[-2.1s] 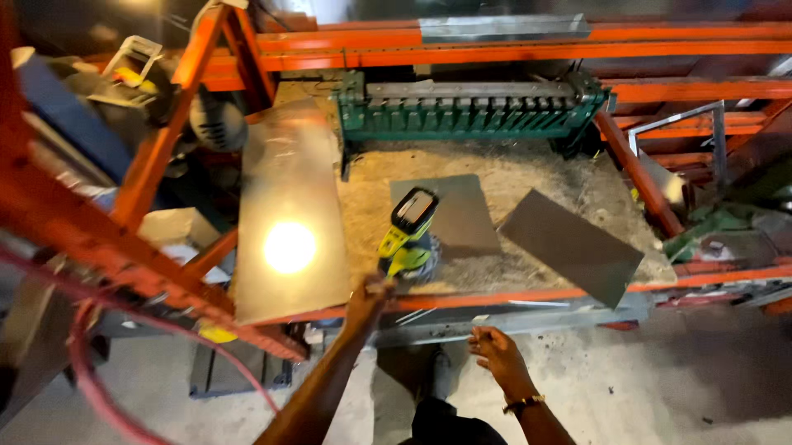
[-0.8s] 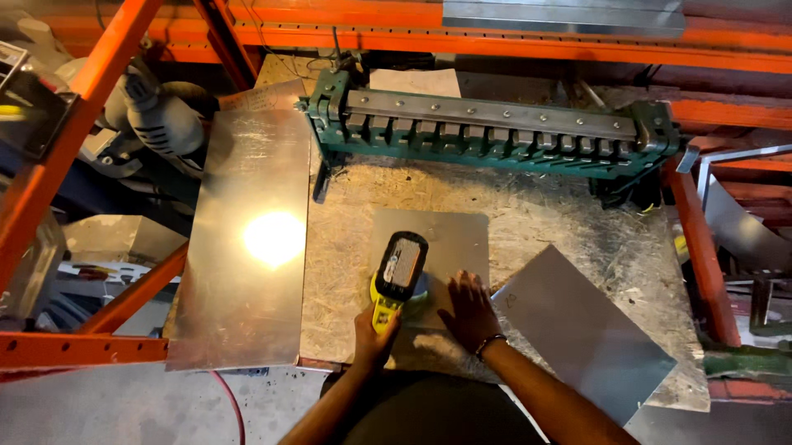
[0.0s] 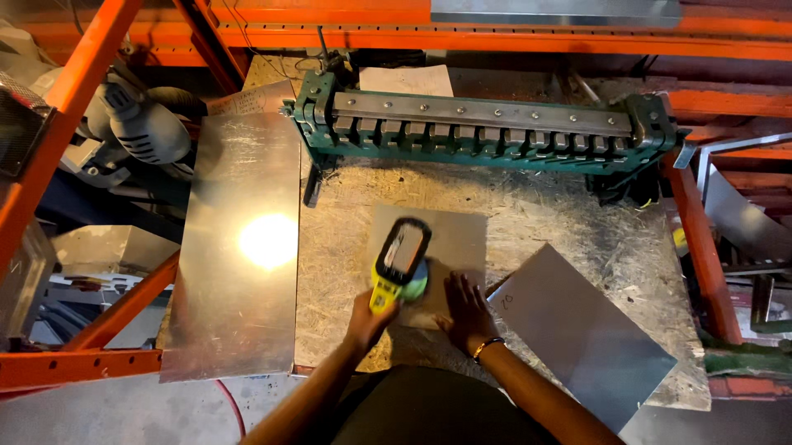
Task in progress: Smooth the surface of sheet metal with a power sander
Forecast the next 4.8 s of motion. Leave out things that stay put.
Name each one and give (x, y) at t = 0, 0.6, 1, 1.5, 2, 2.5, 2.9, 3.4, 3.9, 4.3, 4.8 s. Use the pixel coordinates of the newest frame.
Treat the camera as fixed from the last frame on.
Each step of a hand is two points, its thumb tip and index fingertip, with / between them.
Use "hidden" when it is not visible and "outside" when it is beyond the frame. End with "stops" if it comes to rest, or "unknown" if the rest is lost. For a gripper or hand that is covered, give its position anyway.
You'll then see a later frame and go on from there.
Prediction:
yellow-green cordless power sander: (400, 266) (401, 262) (408, 208) (385, 276) (418, 279) (388, 233) (374, 271) (401, 259) (399, 227) (375, 241) (391, 266)
small square metal sheet: (428, 267) (431, 267) (431, 267) (422, 271) (416, 270) (417, 273) (408, 275) stops
left hand: (407, 306)/(397, 309) (406, 302)/(397, 306) (421, 242)/(411, 246) (388, 319)/(382, 315) (416, 321)/(408, 318) (393, 271)/(386, 271) (380, 315)/(373, 313) (402, 297)/(398, 294) (406, 262)/(400, 259) (380, 278)/(373, 275) (393, 307)/(387, 306)
right hand: (433, 321)/(447, 280) (436, 327)/(446, 285) (436, 326)/(446, 285) (445, 328)/(443, 285) (447, 326)/(445, 282) (449, 325)/(445, 280) (427, 333)/(432, 280) (407, 331)/(431, 285) (412, 332)/(431, 282) (420, 324)/(436, 276) (438, 320)/(451, 278)

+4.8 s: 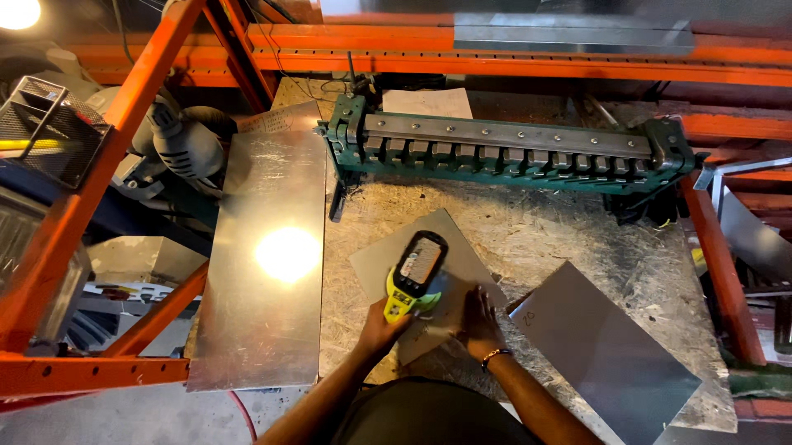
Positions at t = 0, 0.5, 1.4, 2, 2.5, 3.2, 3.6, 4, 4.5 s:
yellow-green cordless power sander: (415, 277) (441, 247) (392, 254) (402, 277) (365, 264) (398, 250) (420, 224) (406, 218) (404, 293)
left hand: (416, 317)/(410, 316) (440, 281)/(433, 278) (398, 293)/(389, 292) (404, 318)/(396, 316) (374, 299)/(366, 300) (405, 288)/(397, 287) (424, 257)/(417, 258) (419, 251)/(410, 254) (410, 342)/(403, 337)
right hand: (456, 333)/(469, 291) (448, 330)/(467, 293) (446, 317)/(467, 280) (448, 313)/(464, 281) (441, 333)/(464, 280) (450, 313)/(461, 276) (442, 329)/(463, 276) (461, 320)/(469, 260) (464, 286)/(448, 256)

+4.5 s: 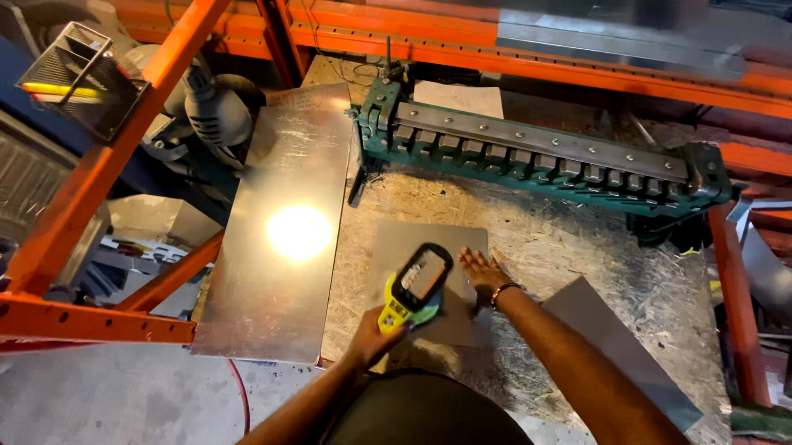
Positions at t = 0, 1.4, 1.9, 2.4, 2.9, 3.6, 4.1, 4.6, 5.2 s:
yellow-green cordless power sander: (413, 288) (411, 257) (444, 294) (457, 240) (412, 257) (451, 265) (483, 245) (444, 242) (394, 293)
small square metal sheet: (429, 282) (431, 284) (435, 292) (437, 290) (443, 301) (444, 301) (444, 298) (436, 298) (435, 308)
left hand: (413, 337)/(407, 331) (411, 292)/(409, 293) (438, 336)/(430, 333) (453, 273)/(450, 272) (411, 295)/(407, 297) (451, 304)/(441, 305) (476, 281)/(471, 275) (440, 274)/(432, 272) (397, 335)/(386, 338)
right hand: (471, 289)/(459, 257) (434, 335)/(454, 298) (447, 357)/(465, 314) (451, 356)/(466, 312) (465, 350)/(481, 309) (428, 349)/(479, 306) (427, 346)/(479, 303) (429, 351)/(474, 300) (428, 357)/(468, 308)

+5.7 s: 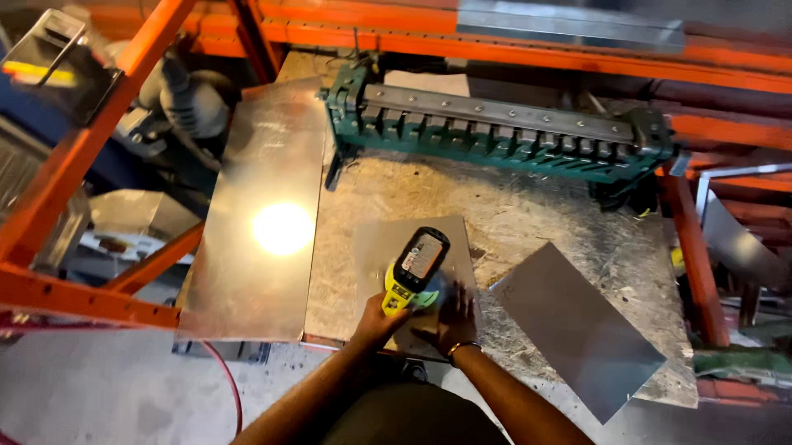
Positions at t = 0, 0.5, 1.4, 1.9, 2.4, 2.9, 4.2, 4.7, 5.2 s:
yellow-green cordless power sander: (415, 272) (418, 238) (381, 261) (410, 244) (389, 269) (373, 275) (397, 253) (403, 279) (373, 235)
small square metal sheet: (415, 284) (414, 277) (408, 276) (411, 269) (415, 266) (402, 270) hidden hidden (420, 267)
left hand: (413, 315)/(406, 311) (413, 272)/(412, 265) (376, 299)/(370, 299) (415, 278)/(411, 278) (392, 301)/(387, 303) (371, 309)/(368, 311) (398, 282)/(390, 290) (401, 305)/(389, 312) (376, 258)/(372, 267)
right hand: (415, 335)/(447, 292) (406, 329)/(450, 283) (412, 320)/(430, 302) (415, 323)/(444, 273) stops

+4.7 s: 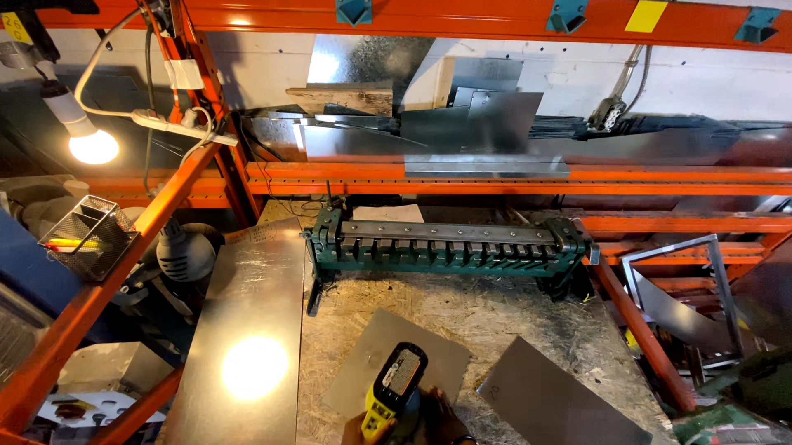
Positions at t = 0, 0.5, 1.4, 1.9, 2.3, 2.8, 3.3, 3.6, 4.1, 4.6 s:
yellow-green cordless power sander: (394, 392) (360, 349) (377, 393) (383, 407) (367, 367) (353, 379) (382, 410) (389, 411) (370, 363) (360, 388)
small square metal sheet: hidden (407, 377) (399, 391) (400, 391) (402, 391) (403, 390) (398, 390) (399, 390) (404, 386) (397, 388)
left hand: (395, 421)/(384, 431) (365, 372)/(362, 383) (383, 423)/(376, 429) (376, 426)/(371, 431) (371, 395)/(363, 408) (358, 409)/(356, 415) (384, 444)/outside (387, 439)/(379, 444) (374, 389)/(368, 399) (370, 424)/(364, 432)

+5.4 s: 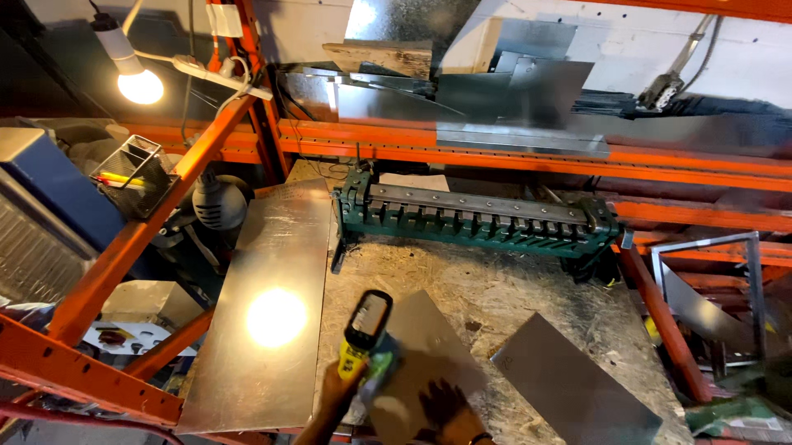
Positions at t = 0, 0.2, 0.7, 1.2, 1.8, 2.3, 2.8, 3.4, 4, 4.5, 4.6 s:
yellow-green cordless power sander: (365, 336) (358, 321) (374, 348) (391, 385) (365, 326) (368, 348) (382, 391) (392, 357) (390, 314) (393, 354) (396, 366)
left hand: (369, 363)/(364, 372) (365, 346)/(363, 353) (379, 379)/(373, 387) (393, 420)/(386, 419) (371, 352)/(367, 360) (376, 380)/(369, 389) (379, 430)/(373, 433) (395, 389)/(386, 395) (396, 342)/(392, 347) (397, 387)/(388, 392) (397, 401)/(389, 406)
right hand: (416, 433)/(419, 390) (417, 420)/(413, 400) (421, 414)/(422, 364) (421, 397)/(426, 358) (417, 402)/(425, 359) (422, 403)/(427, 361) (421, 399)/(426, 355) (429, 388)/(435, 352) (436, 403)/(420, 381) (443, 430)/(436, 363) (438, 421)/(433, 365)

